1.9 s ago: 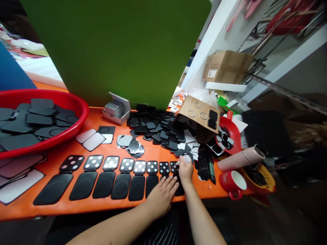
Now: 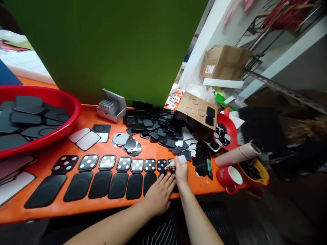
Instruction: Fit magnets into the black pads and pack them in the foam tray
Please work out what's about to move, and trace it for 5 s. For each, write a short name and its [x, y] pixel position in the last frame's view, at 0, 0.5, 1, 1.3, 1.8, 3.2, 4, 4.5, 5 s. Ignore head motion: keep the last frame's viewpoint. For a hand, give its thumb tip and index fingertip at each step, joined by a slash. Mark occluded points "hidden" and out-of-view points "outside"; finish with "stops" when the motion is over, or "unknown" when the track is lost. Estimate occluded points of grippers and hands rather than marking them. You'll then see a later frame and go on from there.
small white glue bottle: [179, 161] [177, 160] [177, 157] [167, 160] [163, 160] [148, 156] [136, 156] [135, 152] [119, 154]
left hand: [174, 202]/[177, 180] [173, 200]/[177, 181] [176, 203]/[177, 180] [165, 203]/[169, 186] [146, 201]/[155, 186] [147, 203]/[154, 186] [125, 198]/[134, 189] [125, 198]/[134, 189] [110, 193]/[118, 187]
right hand: [178, 157]/[173, 160] [175, 156]/[171, 159] [175, 153]/[171, 156] [165, 156]/[164, 160] [160, 157]/[159, 162] [146, 153]/[145, 156] [131, 154]/[133, 157] [131, 149]/[132, 153] [114, 151]/[116, 154]

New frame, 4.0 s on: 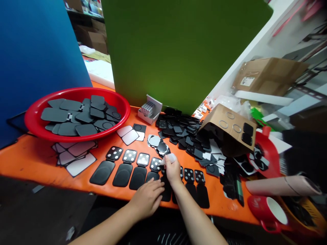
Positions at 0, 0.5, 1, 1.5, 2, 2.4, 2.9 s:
small white glue bottle: [170, 159] [169, 156] [157, 154] [155, 150] [148, 149] [139, 150] [139, 146]
left hand: [160, 197]/[167, 191] [161, 197]/[168, 191] [149, 188]/[154, 184] [149, 188]/[154, 185] [141, 185]/[146, 183] [134, 179]/[136, 182] [133, 180]/[136, 182]
right hand: [166, 156]/[166, 159] [167, 152]/[165, 156] [154, 151]/[153, 154] [152, 147]/[152, 149] [146, 146]/[145, 149] [136, 147]/[137, 152] [135, 143]/[136, 146]

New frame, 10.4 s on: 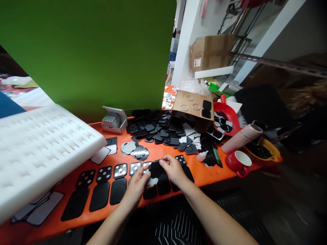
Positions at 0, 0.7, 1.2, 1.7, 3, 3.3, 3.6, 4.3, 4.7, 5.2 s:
stack of thin black and grey covers: [154, 173] [163, 179] [185, 182] hidden hidden [179, 179] [173, 184] [172, 183] hidden hidden
black square cover: hidden [172, 175] [182, 159] stops
black square cover: hidden hidden hidden hidden hidden hidden [176, 174] [171, 163] stops
left hand: [152, 172]/[151, 165] [167, 179]/[163, 170] [185, 186]/[188, 177] [184, 186]/[188, 180] [184, 189]/[189, 179] [181, 177]/[181, 176] [176, 176]/[174, 181] [175, 185]/[174, 171] [174, 185]/[174, 171] [174, 185]/[176, 175]
right hand: [161, 161]/[161, 163] [176, 174]/[179, 179] [186, 158]/[187, 162] [184, 158]/[186, 162] [185, 169]/[178, 163] [187, 162]/[182, 161] [180, 175]/[181, 177] [175, 161]/[178, 164] stops

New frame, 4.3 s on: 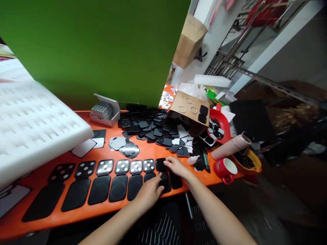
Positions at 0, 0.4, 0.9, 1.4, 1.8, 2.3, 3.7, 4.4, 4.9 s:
stack of thin black and grey covers: [160, 185] hidden hidden hidden hidden [147, 189] [144, 189] stops
black square cover: hidden hidden hidden hidden hidden [154, 171] [147, 165] stops
left hand: [163, 187]/[163, 173] [162, 187]/[163, 173] [162, 187]/[165, 177] [162, 188]/[165, 176] [162, 187]/[165, 179] [150, 186]/[151, 181] [144, 189]/[149, 185] stops
right hand: [165, 162]/[168, 166] [164, 162]/[167, 166] [163, 162]/[166, 165] [166, 170]/[158, 167] [166, 170]/[157, 168] [157, 171]/[161, 174] [151, 165]/[155, 170] [150, 165]/[154, 170] [149, 165]/[154, 167]

